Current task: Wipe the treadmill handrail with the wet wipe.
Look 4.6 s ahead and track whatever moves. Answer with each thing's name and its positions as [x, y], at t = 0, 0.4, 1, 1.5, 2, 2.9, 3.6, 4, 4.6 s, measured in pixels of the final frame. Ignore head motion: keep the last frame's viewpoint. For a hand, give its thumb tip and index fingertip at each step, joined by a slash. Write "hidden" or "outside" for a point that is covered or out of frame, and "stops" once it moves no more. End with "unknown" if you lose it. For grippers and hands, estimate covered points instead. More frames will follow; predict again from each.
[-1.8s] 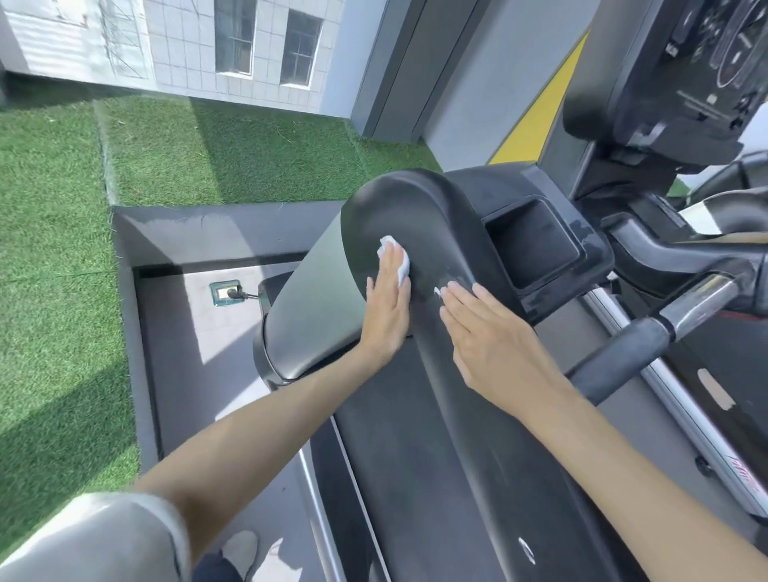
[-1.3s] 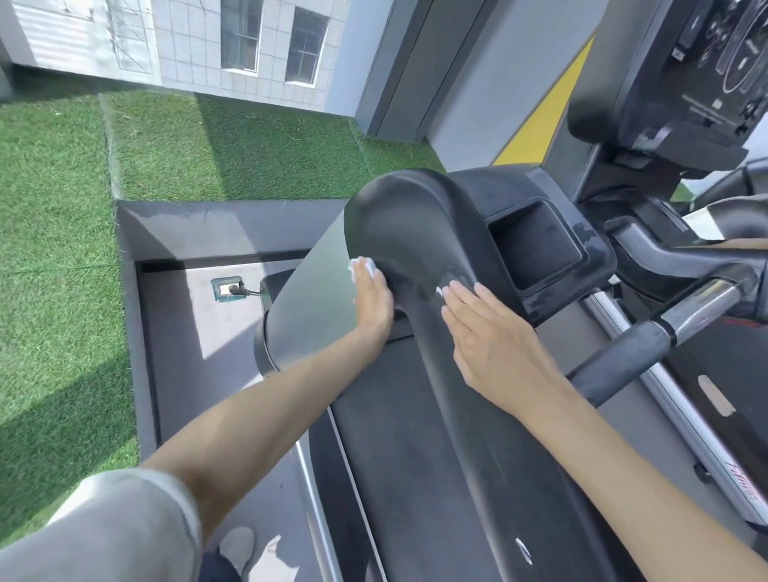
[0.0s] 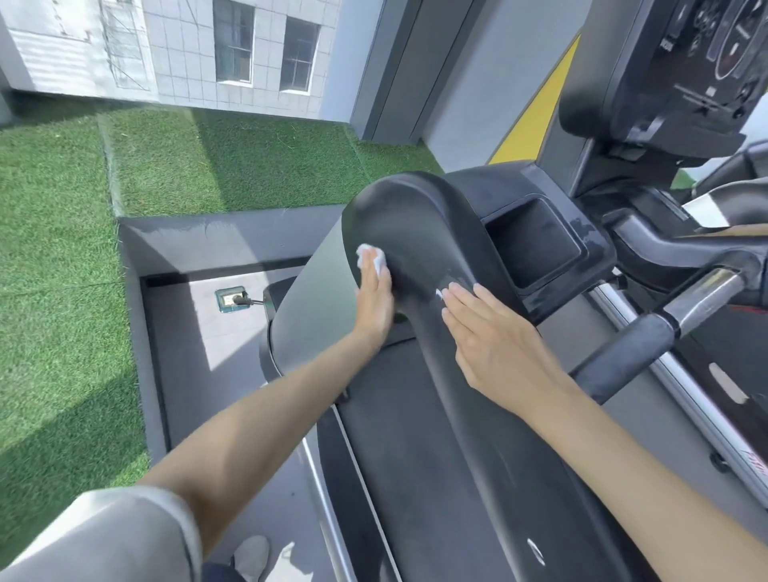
white wet wipe: [372, 257] [363, 284] [405, 284] [432, 313] [412, 281] [449, 324] [471, 333] [478, 330] [494, 295]
left hand: [381, 262]/[392, 252] [384, 287]/[396, 286] [409, 283]/[426, 289] [436, 339]/[423, 297] [419, 305]/[407, 266] [439, 349]/[449, 306] [456, 357]/[479, 319] [461, 354]/[490, 318] [487, 317]/[510, 290]
right hand: [461, 333]/[454, 305] [464, 339]/[456, 305] [464, 336]/[456, 304] [479, 317]/[467, 296] [472, 324]/[468, 297] [493, 408]/[490, 360] [505, 403]/[498, 369] [494, 447]/[508, 386] [496, 451]/[499, 394]

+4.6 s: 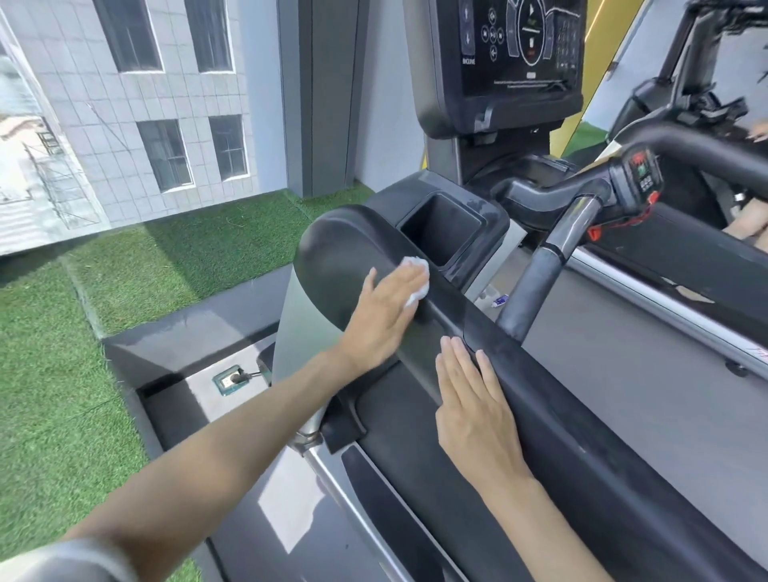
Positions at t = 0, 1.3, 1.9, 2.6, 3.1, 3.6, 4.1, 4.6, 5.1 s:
white wet wipe: [415, 277] [368, 340] [396, 222] [374, 260] [453, 339] [356, 297] [350, 333] [415, 377] [401, 342]
left hand: [415, 295]/[427, 269] [379, 361]/[383, 326] [376, 232]/[384, 225] [372, 261]/[395, 253] [445, 363]/[466, 329] [355, 300]/[371, 304] [342, 334]/[361, 341] [408, 389]/[423, 403] [400, 357]/[408, 346]
right hand: [458, 396]/[450, 352] [381, 356]/[384, 359] [471, 366]/[474, 336] [490, 366]/[494, 334] [494, 366]/[493, 333] [498, 372]/[487, 339] [494, 370]/[486, 339] [493, 370]/[485, 338] [492, 376]/[485, 341]

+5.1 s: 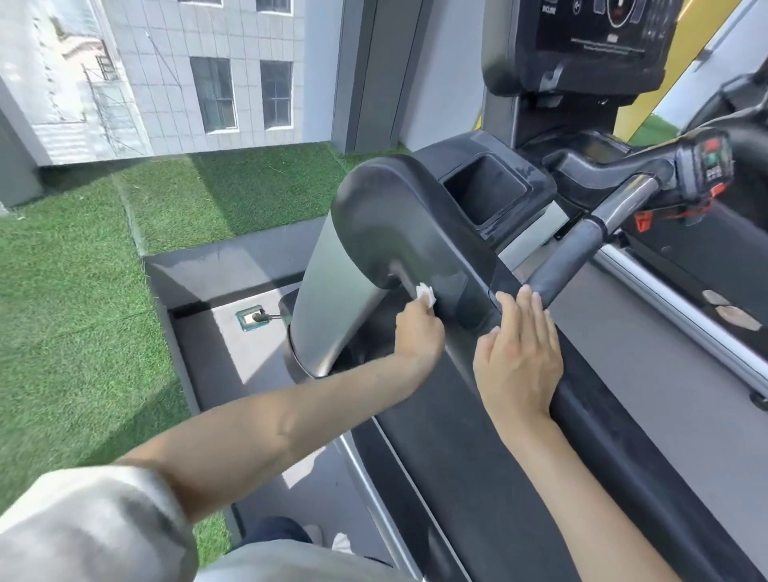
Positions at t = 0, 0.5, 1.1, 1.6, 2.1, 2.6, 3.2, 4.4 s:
white wet wipe: [425, 294] [426, 297] [472, 309] [488, 344] [501, 370] [524, 395] [517, 391] [559, 498]
left hand: [422, 308]/[431, 299] [461, 302]/[436, 278] [486, 335]/[475, 296] [528, 389]/[508, 333] [470, 414]/[507, 360] [483, 430]/[530, 385] [522, 409]/[531, 369] [604, 551]/[542, 459]
right hand: [510, 334]/[509, 300] [512, 344]/[514, 286] [518, 345]/[516, 288] [519, 344]/[520, 284] [523, 344]/[516, 287] [582, 418]/[555, 363] [591, 434]/[574, 385] [615, 439]/[579, 390]

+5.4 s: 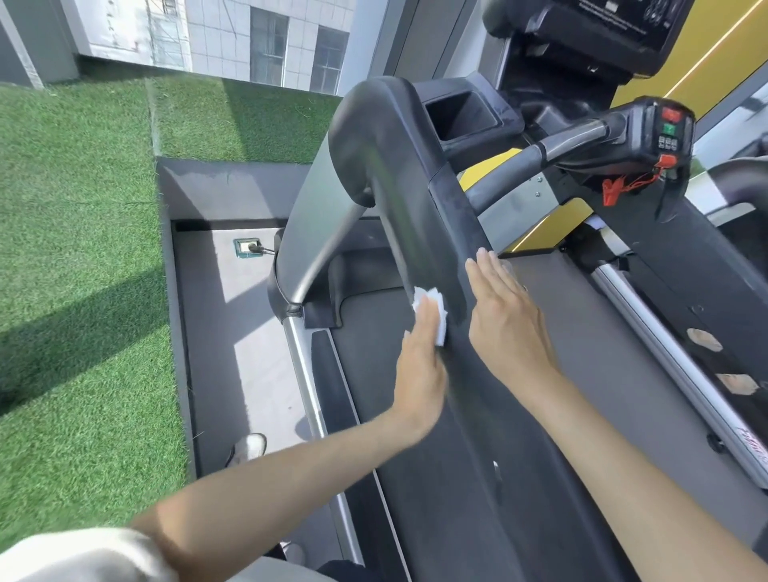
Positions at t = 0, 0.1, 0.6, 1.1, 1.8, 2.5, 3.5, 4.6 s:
white wet wipe: [431, 313] [433, 311] [395, 240] [397, 257] [441, 384] [432, 294] [466, 261] [528, 448]
left hand: [441, 325]/[439, 291] [431, 334]/[429, 296] [388, 274]/[405, 235] [396, 274]/[405, 271] [431, 351]/[442, 359] [436, 315]/[434, 272] [478, 298]/[471, 251] [524, 489]/[535, 437]
right hand: [495, 307]/[481, 267] [490, 301]/[478, 267] [497, 313]/[480, 268] [495, 307]/[478, 268] [495, 298]/[473, 255] [505, 296]/[478, 250] [524, 295]/[504, 247] [561, 426]/[541, 372]

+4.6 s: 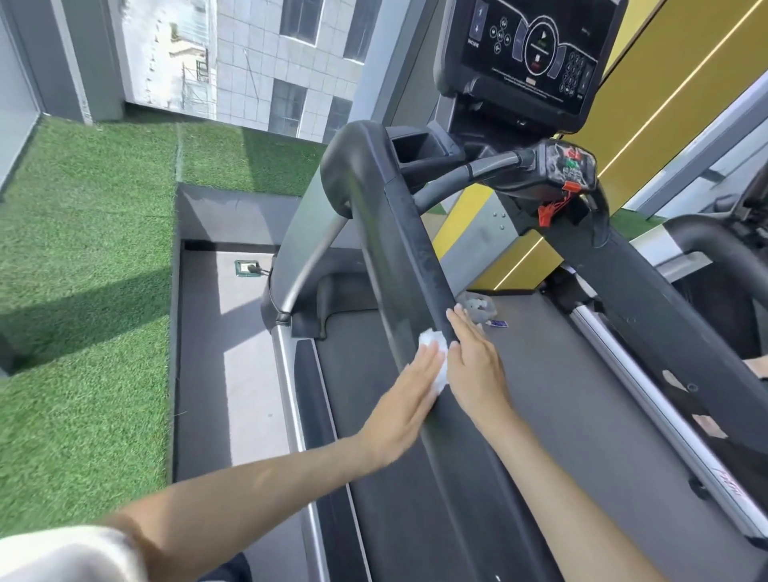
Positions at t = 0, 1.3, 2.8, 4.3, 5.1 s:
white wet wipe: [434, 356] [388, 282] [391, 328] [408, 369] [472, 461]
left hand: [431, 387]/[439, 348] [381, 292]/[383, 274] [387, 338]/[394, 343] [420, 398]/[410, 356] [443, 520]/[479, 474]
right hand: [461, 344]/[450, 308] [459, 345]/[448, 310] [460, 345]/[448, 309] [471, 341]/[461, 305] [500, 442]/[492, 398]

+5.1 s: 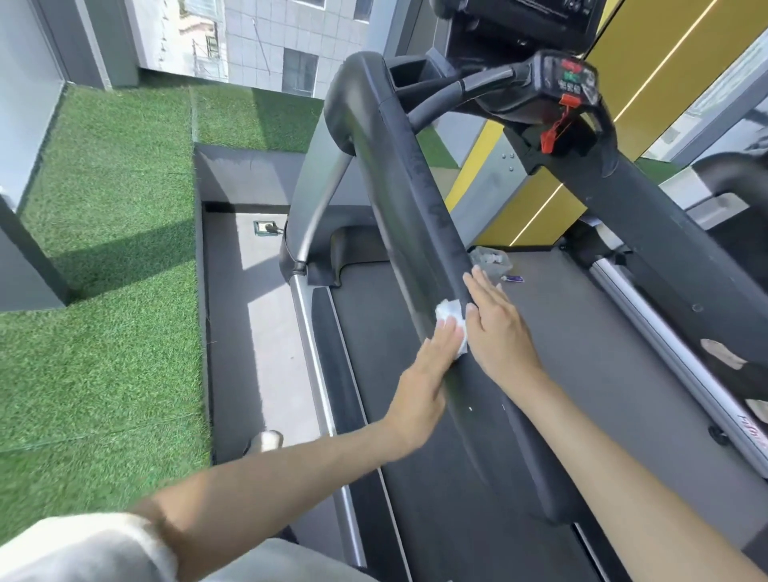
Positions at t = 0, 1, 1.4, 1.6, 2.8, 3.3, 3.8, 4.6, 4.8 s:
white wet wipe: [451, 324] [380, 316] [356, 327] [346, 311] [305, 310] [316, 309] [327, 316] [317, 329] [329, 325]
left hand: [428, 376]/[455, 329] [378, 308]/[399, 312] [356, 315]/[362, 318] [332, 296]/[341, 297] [258, 304]/[256, 280] [294, 261]/[295, 242] [305, 320]/[309, 281] [307, 300]/[314, 298] [323, 301]/[323, 297]
right hand: [474, 302]/[469, 269] [391, 316]/[387, 301] [371, 321]/[377, 319] [367, 324]/[375, 323] [344, 347]/[333, 324] [322, 307]/[321, 300] [339, 293]/[337, 299] [331, 317]/[327, 316] [340, 311]/[334, 315]

